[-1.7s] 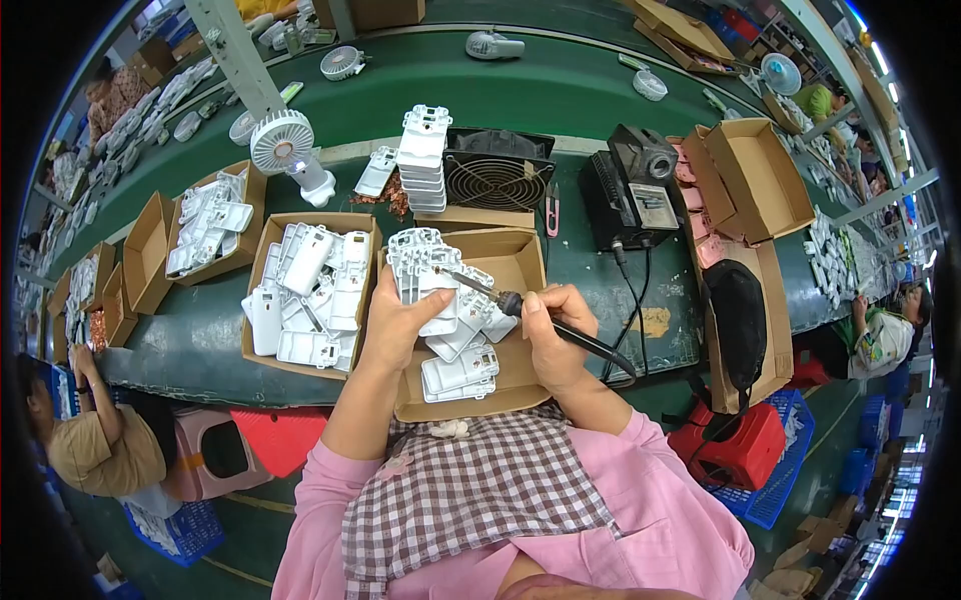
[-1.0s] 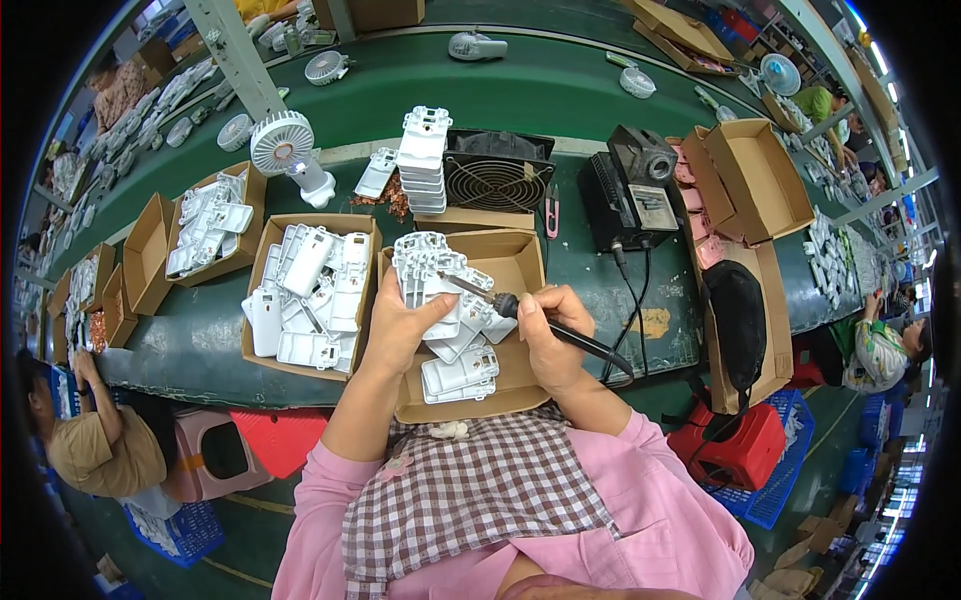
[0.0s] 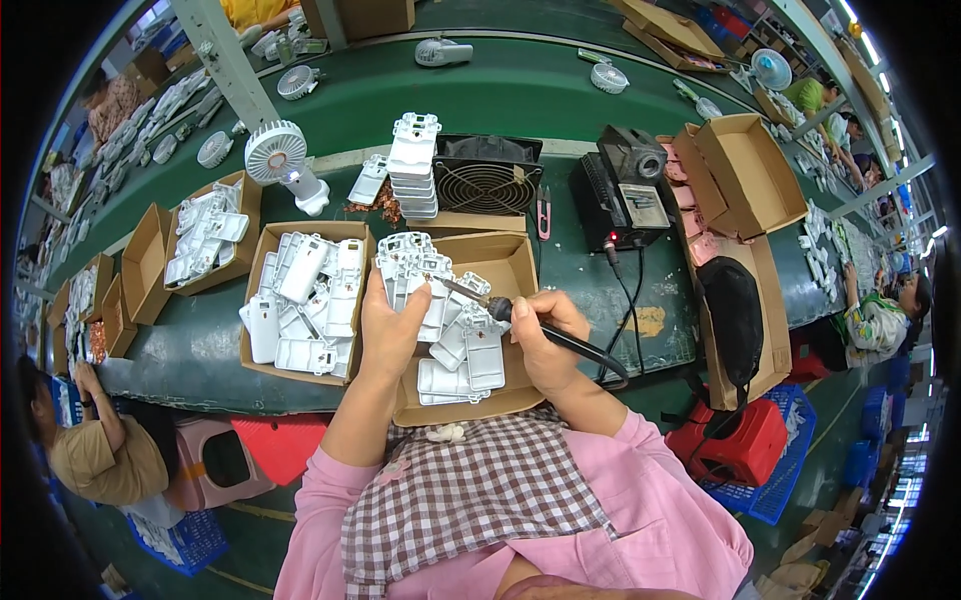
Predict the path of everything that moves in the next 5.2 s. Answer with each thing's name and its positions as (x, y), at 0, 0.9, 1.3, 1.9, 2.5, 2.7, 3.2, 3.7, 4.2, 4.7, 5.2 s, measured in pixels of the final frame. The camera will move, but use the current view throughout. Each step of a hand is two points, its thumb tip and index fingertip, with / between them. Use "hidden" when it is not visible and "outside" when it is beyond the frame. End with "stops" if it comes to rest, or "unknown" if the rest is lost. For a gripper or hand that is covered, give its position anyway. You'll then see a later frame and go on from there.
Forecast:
left hand: (426, 287)/(408, 258) (426, 289)/(409, 262) (430, 291)/(413, 264) (431, 290)/(413, 263) (439, 291)/(417, 260) (424, 289)/(419, 268) (423, 287)/(421, 271) (424, 290)/(420, 271) (432, 292)/(429, 274) (433, 296)/(428, 275) (423, 284)/(434, 280)

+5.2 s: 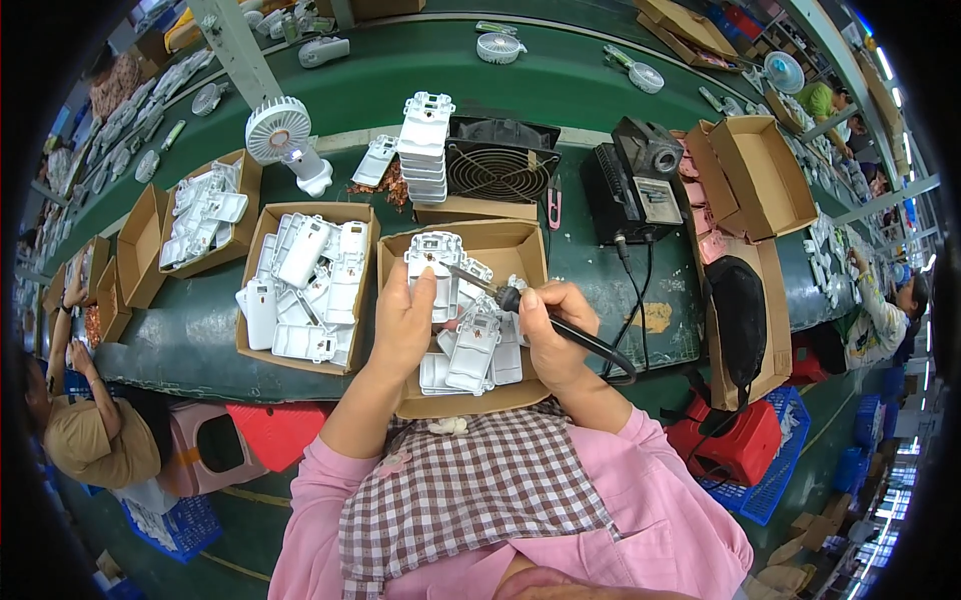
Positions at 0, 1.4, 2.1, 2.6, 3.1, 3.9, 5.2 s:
stack of white plastic covers: (434, 273) (443, 280) (442, 278) (438, 273) (432, 275) (432, 277) (427, 300)
left hand: (429, 271)/(441, 266) (437, 276)/(432, 271) (437, 280)/(430, 279) (452, 281)/(436, 255) (430, 273)/(440, 267) (433, 275)/(439, 263) (426, 309)/(409, 280)

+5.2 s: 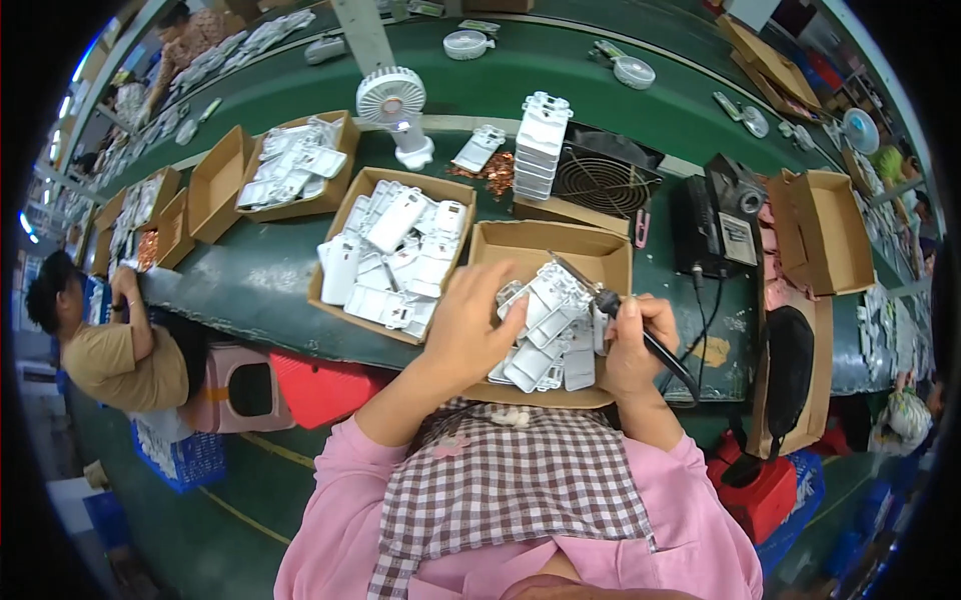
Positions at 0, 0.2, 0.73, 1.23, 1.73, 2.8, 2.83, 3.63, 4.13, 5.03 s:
stack of white plastic covers: hidden hidden (353, 257) (395, 232) (392, 254) (407, 260) (408, 260) (422, 258) (409, 273) (340, 303)
left hand: (512, 298)/(501, 267) (376, 264)/(349, 239) (357, 271)/(339, 248) (408, 250)/(397, 224) (391, 256)/(386, 245) (408, 262)/(392, 243) (410, 261)/(394, 243) (417, 256)/(403, 246) (419, 272)/(416, 257) (328, 314)/(354, 274)

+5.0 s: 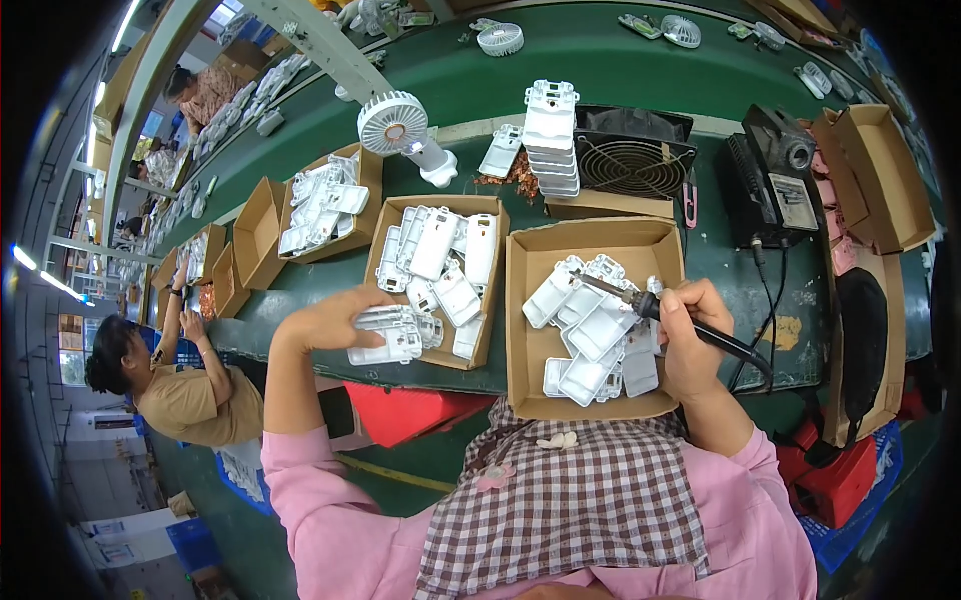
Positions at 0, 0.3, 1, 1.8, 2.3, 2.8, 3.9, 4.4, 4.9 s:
black soldering iron: (647, 304) (649, 305) (651, 306) (689, 303) (654, 308) stops
stack of white plastic covers: (389, 334) (395, 333) (404, 335) (557, 283) (550, 268) (547, 265) (551, 267) stops
left hand: (378, 348)/(399, 304) (388, 345)/(397, 308) (398, 350)/(399, 315) (576, 305)/(549, 258) (569, 283)/(544, 246) (567, 281)/(535, 242) (567, 284)/(531, 243) stops
right hand: (665, 296)/(670, 309) (667, 297)/(672, 309) (669, 300)/(673, 310) (711, 302)/(707, 303) (669, 313)/(673, 313) (664, 308)/(670, 313) stops

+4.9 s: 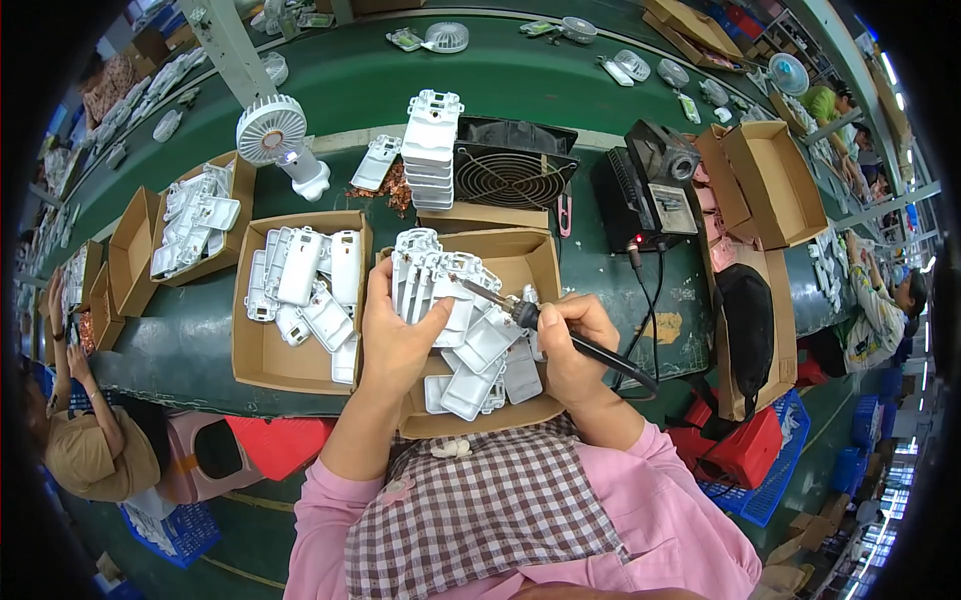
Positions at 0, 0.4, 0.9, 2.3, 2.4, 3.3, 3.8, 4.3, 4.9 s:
stack of white plastic covers: (428, 282) (428, 282) (428, 282) (420, 283) (420, 283) (420, 282) (420, 281) (400, 275) (406, 277)
right hand: (542, 313)/(547, 320) (541, 312)/(546, 319) (555, 314)/(559, 319) (535, 322)/(546, 328) (537, 322)/(547, 329) (538, 318)/(549, 324) (559, 321)/(568, 326) (561, 326)/(558, 328) (543, 321)/(543, 330)

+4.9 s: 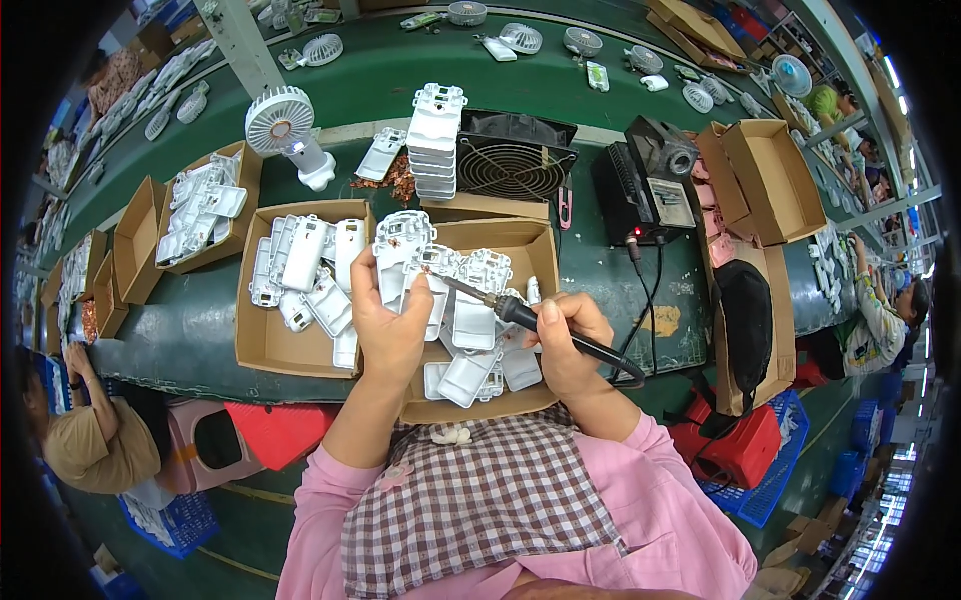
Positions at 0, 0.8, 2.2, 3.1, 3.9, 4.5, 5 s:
black soldering iron: (509, 309) (510, 307) (518, 306) (510, 305) (509, 305) (533, 301) (532, 302)
stack of white plastic covers: (408, 264) (414, 264) (426, 274) (435, 280) (437, 285) (434, 282) (407, 273)
left hand: (423, 280)/(388, 246) (428, 282)/(396, 244) (423, 272)/(422, 266) (431, 279)/(424, 272) (435, 282)/(428, 277) (440, 280)/(431, 268) (410, 273)/(406, 254)
right hand: (541, 308)/(541, 317) (542, 308)/(544, 316) (554, 311)/(549, 317) (539, 309)/(538, 316) (542, 307)/(542, 316) (573, 311)/(564, 314) (567, 317)/(564, 315)

